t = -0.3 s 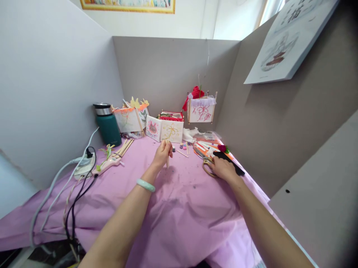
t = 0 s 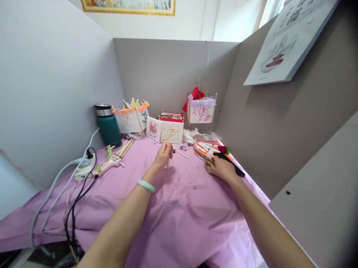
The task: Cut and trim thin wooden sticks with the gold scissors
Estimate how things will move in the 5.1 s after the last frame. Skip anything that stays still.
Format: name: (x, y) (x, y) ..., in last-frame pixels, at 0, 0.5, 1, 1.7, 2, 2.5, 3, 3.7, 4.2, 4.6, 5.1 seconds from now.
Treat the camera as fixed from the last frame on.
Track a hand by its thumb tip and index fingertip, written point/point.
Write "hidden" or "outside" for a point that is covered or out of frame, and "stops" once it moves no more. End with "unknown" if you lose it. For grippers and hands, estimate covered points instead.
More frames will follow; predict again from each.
gold-handled scissors: (208, 160) (209, 157) (191, 149) (187, 146) (187, 146) (186, 146) (185, 146) (187, 146) (187, 146) stops
right hand: (208, 164)/(213, 160) (208, 158)/(206, 163) (187, 160)/(191, 149) (187, 156)/(187, 145) (187, 156)/(185, 145) (186, 155)/(184, 145) (185, 156)/(184, 143) (188, 149)/(187, 146) (188, 149)/(188, 145) (183, 154)/(185, 145) (187, 151)/(186, 145)

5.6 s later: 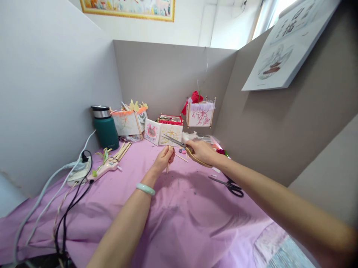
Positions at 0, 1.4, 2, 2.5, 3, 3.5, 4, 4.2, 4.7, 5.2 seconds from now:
gold-handled scissors: (187, 149) (186, 150) (187, 150) (190, 149) (198, 144) (209, 159) (190, 155) (181, 156) (185, 156) (187, 160)
left hand: (175, 148)/(173, 153) (176, 149)/(176, 154) (178, 150)/(177, 156) (177, 150)/(175, 155) (173, 149)/(173, 154) (173, 149)/(174, 149) (170, 148)/(170, 150) (169, 148)/(167, 150) (171, 148)/(171, 149) (174, 150)/(174, 153)
right hand: (187, 150)/(186, 148) (188, 152)/(186, 148) (190, 152)/(188, 148) (189, 150)/(189, 149) (192, 146)/(196, 145) (212, 165)/(214, 161) (188, 160)/(189, 154) (178, 164)/(181, 156) (182, 163)/(186, 153) (186, 166)/(187, 156)

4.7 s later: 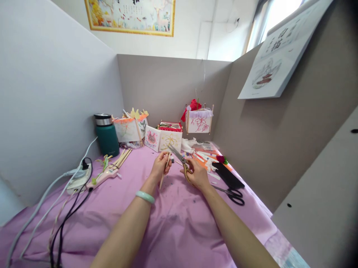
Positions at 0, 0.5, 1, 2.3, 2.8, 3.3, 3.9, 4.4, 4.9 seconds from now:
right hand: (181, 170)/(185, 160) (186, 173)/(187, 162) (187, 172)/(186, 165) (189, 171)/(187, 167) (188, 172)/(186, 168) stops

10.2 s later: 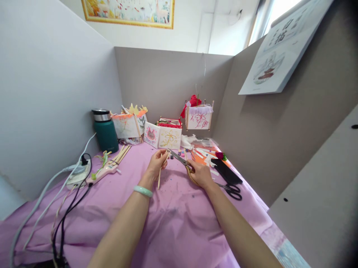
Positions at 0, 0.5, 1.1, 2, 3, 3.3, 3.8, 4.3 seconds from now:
gold-handled scissors: (186, 164) (192, 161) (203, 164) stops
bundle of thin wooden sticks: (161, 169) (161, 169) (163, 169) (165, 175) (165, 175) (165, 175) (165, 175) (166, 165)
left hand: (170, 153)/(169, 153) (168, 152)/(167, 152) (158, 148)/(167, 153) (172, 160)/(170, 147) (172, 159)/(168, 146) (168, 162)/(168, 146) (157, 148)/(169, 147) (169, 170)/(164, 165)
right hand: (188, 167)/(186, 164) (193, 164)/(194, 159) (204, 167)/(206, 165) (177, 160)/(175, 164) (176, 162)/(174, 166) (177, 163)/(174, 157) (174, 167)/(170, 156) (186, 161)/(182, 157)

